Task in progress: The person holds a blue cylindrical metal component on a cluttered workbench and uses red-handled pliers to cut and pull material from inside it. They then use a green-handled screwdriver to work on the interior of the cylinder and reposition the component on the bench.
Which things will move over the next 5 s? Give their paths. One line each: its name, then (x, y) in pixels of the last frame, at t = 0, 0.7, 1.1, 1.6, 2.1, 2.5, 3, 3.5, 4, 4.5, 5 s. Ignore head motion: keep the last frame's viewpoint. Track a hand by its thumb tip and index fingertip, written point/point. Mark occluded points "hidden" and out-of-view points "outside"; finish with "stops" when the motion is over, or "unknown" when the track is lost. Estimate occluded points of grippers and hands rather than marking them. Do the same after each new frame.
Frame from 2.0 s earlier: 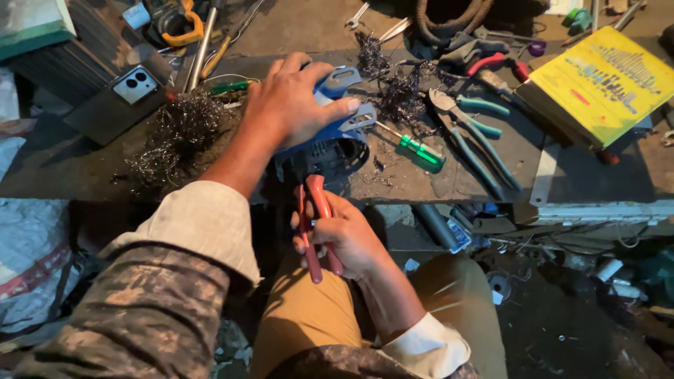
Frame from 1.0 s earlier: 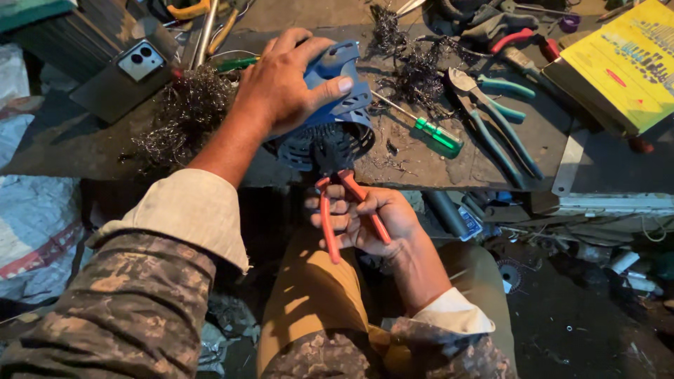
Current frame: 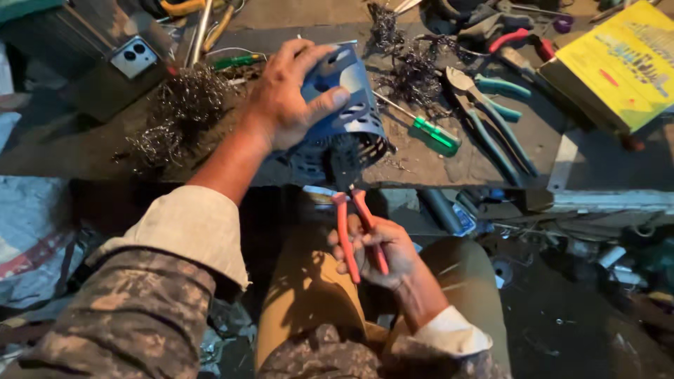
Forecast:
red-handled pliers: (354, 219) (337, 204) (359, 190) (359, 240) (347, 207) (352, 208) (334, 207) (340, 198) (335, 180) (341, 202) (324, 189)
left hand: (345, 100)/(328, 49) (378, 82)/(343, 36) (379, 78)/(347, 41) (370, 85)/(344, 45) (369, 82)/(342, 43) (370, 80)/(342, 40) (370, 85)/(346, 41) (367, 81)/(340, 43) (375, 79)/(351, 44) (366, 80)/(343, 44) (365, 84)/(342, 47)
right hand: (367, 239)/(351, 227) (375, 220)/(322, 191) (366, 234)/(347, 209) (387, 277)/(350, 242) (368, 236)/(331, 203) (363, 235)/(335, 193) (351, 239)/(324, 200) (348, 230)/(329, 189) (326, 205)/(335, 186) (356, 234)/(324, 196) (317, 218)/(322, 201)

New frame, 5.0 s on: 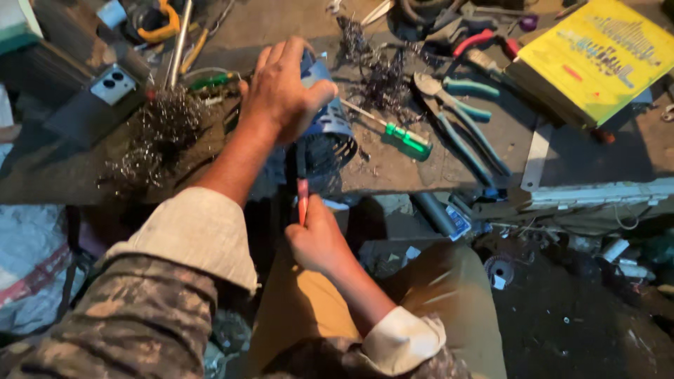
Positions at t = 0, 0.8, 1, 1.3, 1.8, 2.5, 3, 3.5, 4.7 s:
red-handled pliers: (302, 198) (308, 200) (317, 193) (317, 192) (293, 171) (326, 213) (316, 222) (318, 205) (305, 217)
right hand: (297, 228)/(302, 211) (323, 221)/(296, 182) (342, 201)/(299, 176) (312, 194)/(309, 180) (297, 203)/(294, 176) (345, 224)/(318, 198) (332, 250)/(305, 207) (339, 223)/(306, 189) (313, 249)/(291, 212)

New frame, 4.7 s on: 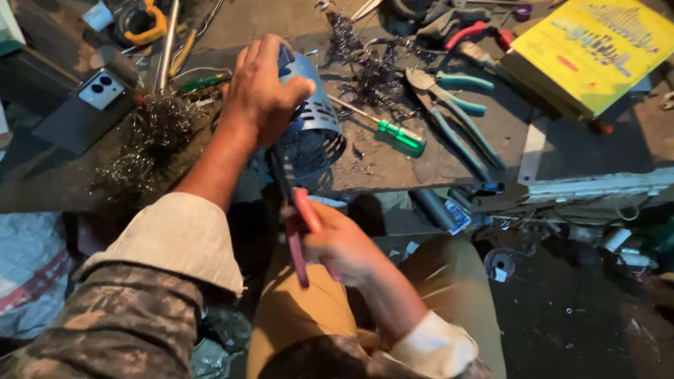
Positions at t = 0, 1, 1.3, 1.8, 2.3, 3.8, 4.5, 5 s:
blue cylindrical motor housing: (301, 120) (304, 119) (306, 120) (305, 118) (305, 119) (297, 120) (283, 114) (269, 112)
red-handled pliers: (299, 216) (295, 181) (308, 226) (309, 206) (304, 181) (337, 225) (384, 271) (445, 173)
left hand: (308, 84)/(286, 51) (315, 84)/(291, 53) (317, 81)/(290, 49) (318, 83)/(291, 53) (320, 75)/(293, 45) (312, 80)/(289, 49) (274, 83)/(256, 54) (241, 51)/(207, 52)
right hand: (308, 248)/(285, 211) (289, 201)/(291, 185) (334, 247)/(299, 212) (313, 234)/(300, 199) (302, 209)/(305, 198) (359, 248)/(331, 219) (397, 292)/(372, 256) (445, 210)/(446, 191)

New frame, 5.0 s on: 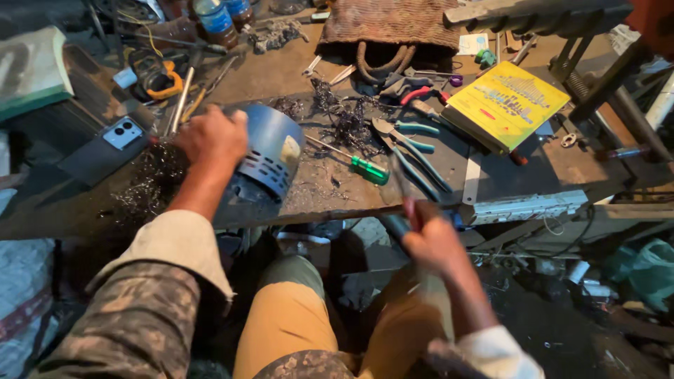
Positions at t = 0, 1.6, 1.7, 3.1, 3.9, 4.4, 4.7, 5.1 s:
blue cylindrical motor housing: (263, 153) (259, 176) (257, 176) hidden (266, 158) (276, 114) (284, 124) (281, 146)
red-handled pliers: (408, 202) hidden hidden (437, 163) stops
tangled clump of copper wire: (350, 121) (333, 70) (384, 117) hidden hidden hidden hidden hidden
left hand: (244, 106)/(217, 107) (210, 146)/(206, 146) (219, 142)/(215, 143) unknown
right hand: (411, 235)/(412, 219) (347, 64)/(327, 40) (405, 116)/(384, 85) (371, 307)/(370, 301) (360, 282)/(358, 285) (355, 281)/(355, 285) (363, 280)/(360, 284) (360, 281)/(353, 286)

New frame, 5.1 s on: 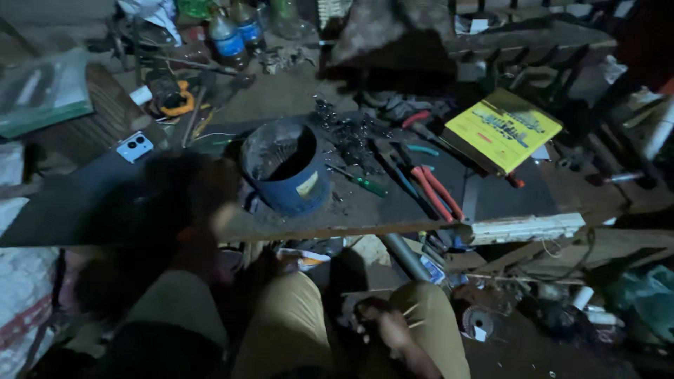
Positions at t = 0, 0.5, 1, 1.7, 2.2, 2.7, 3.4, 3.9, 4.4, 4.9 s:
blue cylindrical motor housing: (284, 166) (287, 168) (293, 189) (295, 205) (300, 209) (303, 207) (292, 181) (298, 190) stops
left hand: (241, 149)/(236, 157) (267, 120)/(257, 116) (270, 163)/(260, 143) (291, 182)/(274, 163) (304, 181)/(281, 136) (318, 188)/(291, 144) (308, 171)/(270, 136) (312, 205)/(276, 154) (311, 206)/(277, 157) (316, 201)/(279, 156)
right hand: (355, 300)/(348, 305) (359, 300)/(351, 305) (356, 305)/(349, 311) (349, 314)/(343, 313) (350, 317)/(344, 313) (354, 318)/(345, 311) (353, 312)/(346, 304) (551, 254)/(560, 253) (550, 241)/(577, 241) (540, 235)/(565, 228)

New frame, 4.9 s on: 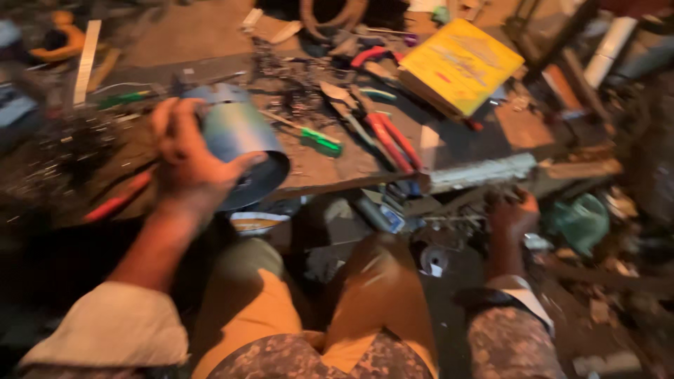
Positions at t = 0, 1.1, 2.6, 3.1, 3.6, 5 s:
blue cylindrical motor housing: (237, 147) (215, 145) (212, 146) (220, 147) (214, 139) (210, 139)
green-handled screwdriver: (306, 134) (306, 134) (324, 252) (327, 254) (312, 246) (311, 227)
left hand: (257, 158)/(200, 105) (229, 87)/(185, 41) (223, 97)/(178, 74) (225, 101)/(182, 79) (214, 88)/(165, 64) (216, 93)/(173, 68)
right hand: (494, 175)/(517, 167) (322, 179)/(329, 165) (347, 287)/(348, 262) (352, 287)/(352, 263) (335, 279)/(335, 255) (335, 271)/(329, 244)

